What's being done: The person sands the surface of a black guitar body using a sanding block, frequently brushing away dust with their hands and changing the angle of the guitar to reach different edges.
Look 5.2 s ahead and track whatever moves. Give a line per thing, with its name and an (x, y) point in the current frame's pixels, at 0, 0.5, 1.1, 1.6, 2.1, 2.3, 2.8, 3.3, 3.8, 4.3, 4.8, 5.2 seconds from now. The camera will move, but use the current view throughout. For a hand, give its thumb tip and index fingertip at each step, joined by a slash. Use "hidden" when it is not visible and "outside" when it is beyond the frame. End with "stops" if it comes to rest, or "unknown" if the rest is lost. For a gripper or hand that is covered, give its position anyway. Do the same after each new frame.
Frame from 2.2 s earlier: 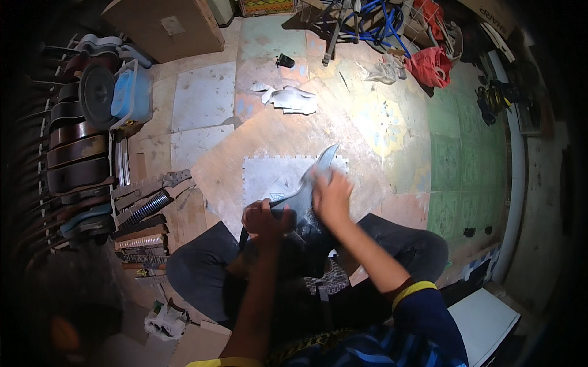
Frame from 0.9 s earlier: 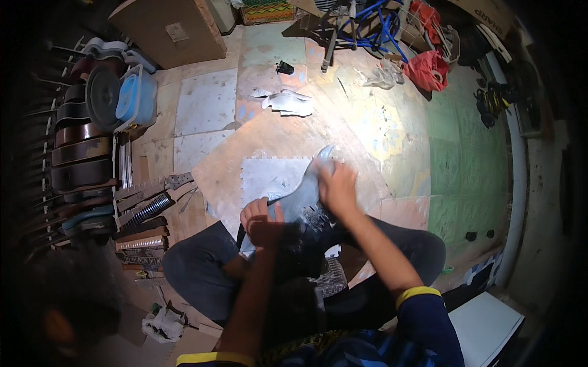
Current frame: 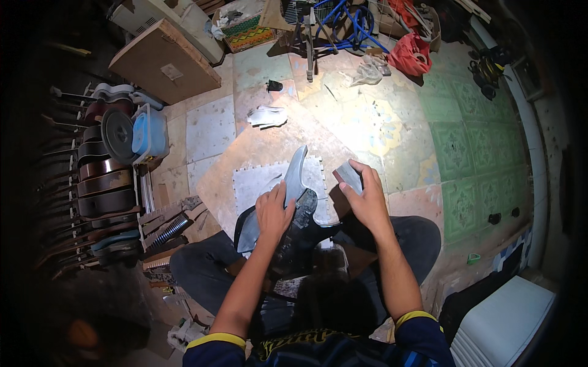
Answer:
black guitar body: (294, 229) (294, 232) (291, 231) (286, 229) (286, 230) (286, 230) (287, 235) (289, 231) (295, 233) (295, 242) (297, 239) (299, 239)
gray sanding block: (349, 177) (335, 184) (309, 184) (304, 166) (289, 199) (306, 171) (294, 196) (318, 136) (346, 192) (309, 189) (312, 181) (314, 182)
left hand: (292, 201)/(282, 182) (299, 198)/(286, 180) (290, 202)/(281, 189) (274, 207)/(272, 200) (268, 205)/(269, 204) (271, 205)/(271, 204) (269, 206)/(269, 204) (271, 204)/(270, 200) (296, 190)/(289, 170) (286, 213)/(275, 216) stops
right hand: (344, 186)/(352, 164) (332, 192)/(339, 168) (310, 193)/(309, 172) (303, 176)/(298, 162) (296, 206)/(287, 194) (304, 182)/(299, 168) (298, 208)/(287, 197) (320, 142)/(318, 127) (340, 200)/(350, 182) (309, 205)/(301, 189) (316, 193)/(311, 175) (317, 198)/(313, 177)

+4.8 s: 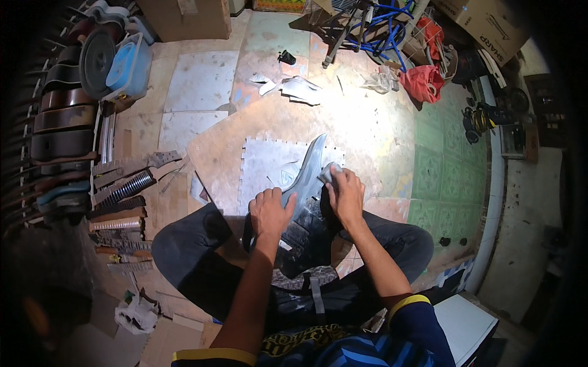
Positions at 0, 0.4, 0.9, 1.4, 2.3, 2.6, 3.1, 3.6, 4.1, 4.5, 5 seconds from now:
gray sanding block: (330, 172) (331, 174) (328, 181) (324, 192) (329, 183) (325, 191) (329, 181) (330, 177) (331, 177) (357, 162) (374, 185)
left hand: (293, 196)/(278, 197) (293, 195)/(279, 197) (293, 197)/(278, 198) (292, 196)/(277, 198) (292, 197)/(278, 197) (292, 197)/(279, 197) (291, 197)/(278, 199) (291, 197)/(277, 197) (290, 197)/(277, 198) (292, 195)/(278, 194) (317, 177)/(287, 170)
right hand: (330, 186)/(332, 167) (328, 190)/(333, 170) (325, 196)/(325, 178) (322, 208)/(318, 191) (323, 198)/(323, 182) (321, 203)/(320, 188) (323, 201)/(322, 183) (327, 196)/(326, 178) (329, 192)/(329, 174) (353, 172)/(361, 154) (367, 191)/(380, 175)

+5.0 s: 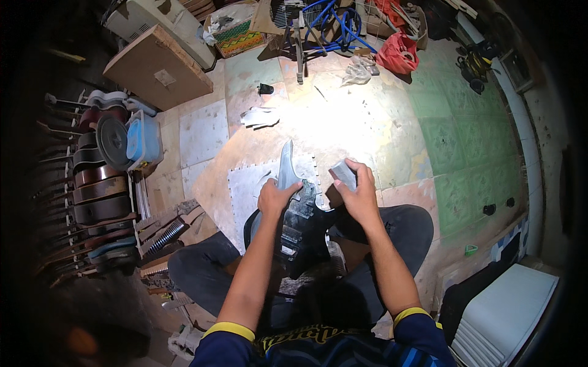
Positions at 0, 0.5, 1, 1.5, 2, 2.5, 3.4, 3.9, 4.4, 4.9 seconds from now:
black guitar body: (296, 226) (295, 226) (294, 225) (291, 216) (281, 195) (296, 191) stops
gray sanding block: (344, 174) (338, 175) (334, 176) (342, 175) (324, 181) (295, 216) (280, 211) (289, 223) (286, 221) (276, 212)
left hand: (300, 186)/(276, 187) (295, 184)/(270, 183) (299, 189)/(274, 181) (289, 174)/(277, 164) (229, 184)/(222, 196) (264, 219)/(264, 226) stops
right hand: (338, 183)/(347, 162) (334, 184)/(343, 162) (329, 185)/(338, 162) (335, 184)/(346, 162) (320, 190)/(328, 168) (298, 227)/(293, 209) (283, 224)/(271, 209) (291, 234)/(279, 219) (287, 233)/(278, 218) (280, 224)/(269, 209)

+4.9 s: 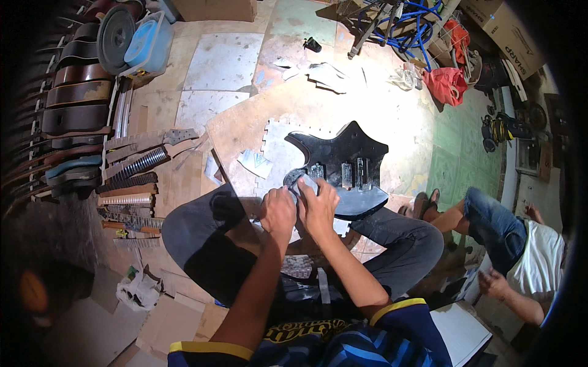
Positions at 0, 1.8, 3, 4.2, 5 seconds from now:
black guitar body: (334, 172) (334, 164) (353, 171) (355, 170) (349, 166)
gray sanding block: (305, 185) (350, 217) (336, 209) (343, 205) (382, 205)
left hand: (286, 190)/(283, 196) (306, 183)/(281, 185) (330, 238)/(325, 216) (329, 233)/(323, 218) (317, 225)/(321, 191)
right hand: (302, 199)/(300, 180) (342, 223)/(356, 207) (338, 218)/(343, 203) (337, 214)/(341, 200) (374, 206)/(391, 199)

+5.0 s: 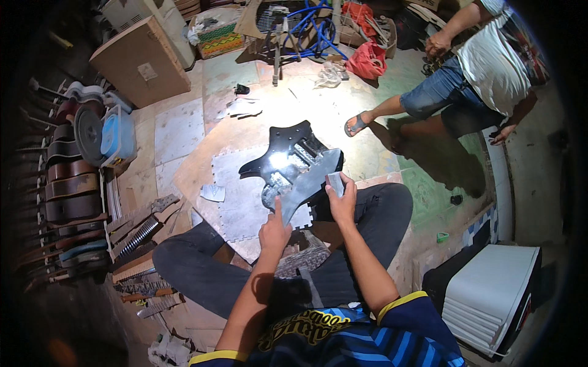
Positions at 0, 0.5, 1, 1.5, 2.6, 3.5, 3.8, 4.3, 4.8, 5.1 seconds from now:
black guitar body: (294, 167) (284, 179) (285, 184) (290, 183) (268, 173) (252, 178) stops
gray sanding block: (335, 183) (314, 176) (296, 205) (333, 156) (351, 147) (344, 161) (338, 161) (330, 163) (334, 161) (325, 161)
left hand: (289, 228)/(277, 196) (289, 229)/(267, 210) (294, 233)/(273, 219) (299, 233)/(278, 217) (260, 226)/(241, 210) (241, 209)/(215, 210) (313, 213)/(294, 190) (285, 206)/(266, 190) (219, 219)/(201, 223) (281, 205)/(264, 188)
right hand: (328, 188)/(341, 175) (307, 193)/(307, 178) (303, 207)/(299, 192) (325, 177)/(325, 163) (345, 150)/(355, 139) (338, 161)/(346, 152) (332, 163)/(341, 152) (323, 166)/(332, 154) (328, 165)/(335, 154) (317, 165)/(325, 153)

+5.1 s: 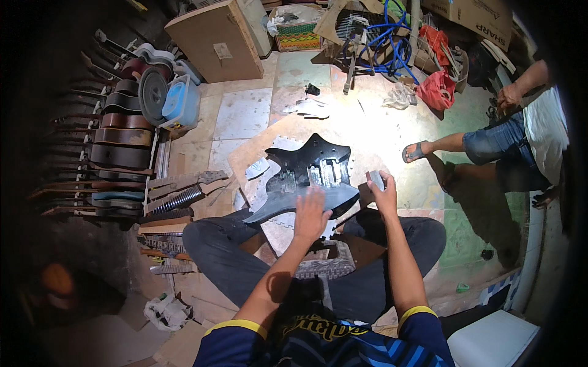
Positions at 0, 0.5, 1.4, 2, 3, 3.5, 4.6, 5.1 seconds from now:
gray sanding block: (376, 181) (341, 205) (320, 151) (313, 201) (315, 160) (314, 205) (313, 181) (311, 194)
left hand: (324, 211)/(312, 190) (284, 186)/(271, 178) (291, 180)/(285, 174) (289, 182)/(283, 175) stops
right hand: (368, 183)/(378, 173) (337, 213)/(345, 198) (321, 169)/(317, 154) (315, 207)/(306, 195) (315, 177)/(312, 164) (312, 207)/(308, 195) (312, 195)/(308, 180) (311, 204)/(304, 191)

